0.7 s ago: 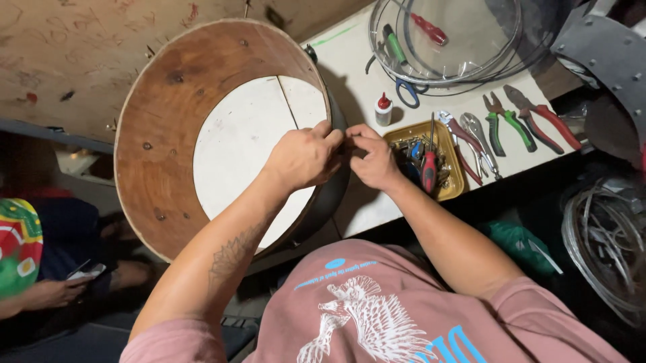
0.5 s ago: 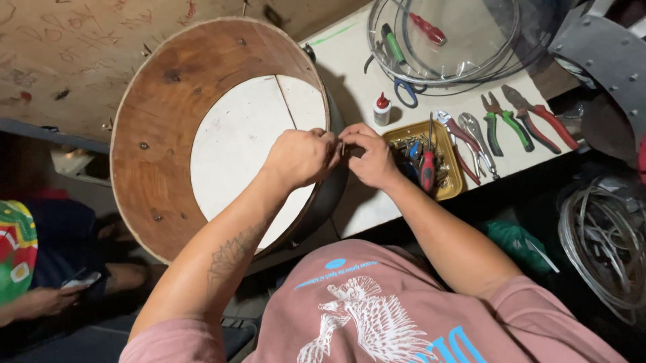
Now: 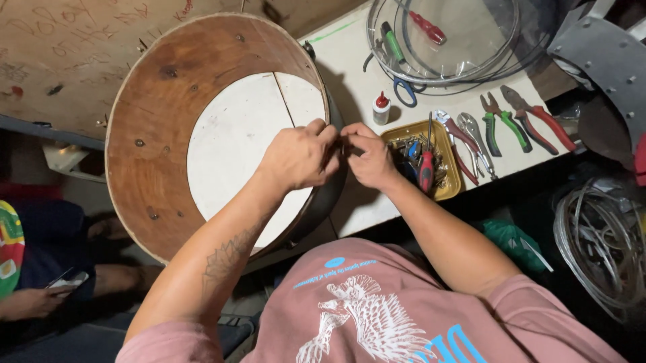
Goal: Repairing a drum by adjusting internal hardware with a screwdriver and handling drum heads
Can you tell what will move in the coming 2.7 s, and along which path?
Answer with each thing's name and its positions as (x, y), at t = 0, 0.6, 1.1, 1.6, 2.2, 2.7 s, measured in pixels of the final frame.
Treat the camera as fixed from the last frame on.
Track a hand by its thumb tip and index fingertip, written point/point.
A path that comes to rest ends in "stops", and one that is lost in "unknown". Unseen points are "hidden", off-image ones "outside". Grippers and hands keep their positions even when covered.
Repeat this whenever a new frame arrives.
wooden drum shell: (223, 139) (224, 140) (217, 140) (209, 149) (202, 148) (198, 168)
left hand: (334, 162)/(329, 144) (340, 153)/(327, 147) (271, 155)/(264, 155) (318, 206)/(311, 203) (301, 224)/(302, 216) (254, 281)/(259, 272)
right hand: (352, 158)/(341, 148) (341, 151)/(339, 147) (408, 174)/(416, 171) (344, 158)/(338, 141) (351, 161)/(344, 140) (315, 87)/(317, 79)

